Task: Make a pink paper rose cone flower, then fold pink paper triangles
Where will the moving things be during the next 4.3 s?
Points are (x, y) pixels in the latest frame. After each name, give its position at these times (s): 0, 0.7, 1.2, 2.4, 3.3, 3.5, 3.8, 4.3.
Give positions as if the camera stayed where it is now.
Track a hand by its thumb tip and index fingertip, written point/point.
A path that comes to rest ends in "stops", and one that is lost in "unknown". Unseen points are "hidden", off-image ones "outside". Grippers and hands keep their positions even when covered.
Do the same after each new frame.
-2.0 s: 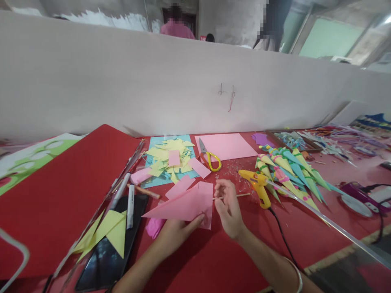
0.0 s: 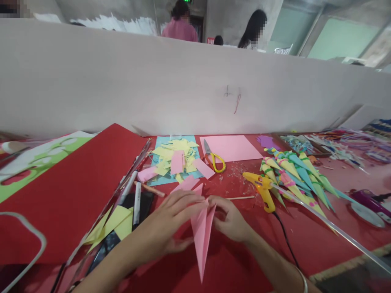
folded pink paper square: (202, 228) (208, 247) (205, 230) (203, 229) (203, 227) stops
small bag of bright pink clay: (162, 220) (162, 220) (162, 220) (164, 213) (163, 211) (163, 208) stops
left hand: (190, 234)/(209, 209) (193, 248)/(193, 253) unknown
right hand: (206, 216)/(205, 214) (226, 246)/(214, 242) (221, 236)/(220, 244) (219, 221)/(219, 229) (219, 218)/(217, 227) (219, 219)/(218, 227) (220, 221)/(213, 220) (198, 257)/(191, 245)

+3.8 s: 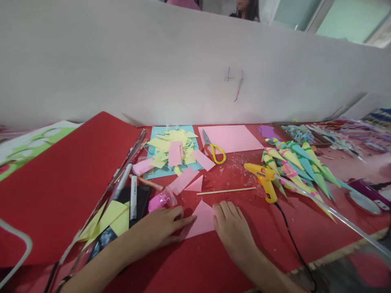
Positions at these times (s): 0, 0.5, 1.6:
right hand: (220, 213)/(213, 212) (199, 249)/(191, 237) (233, 226)/(224, 216)

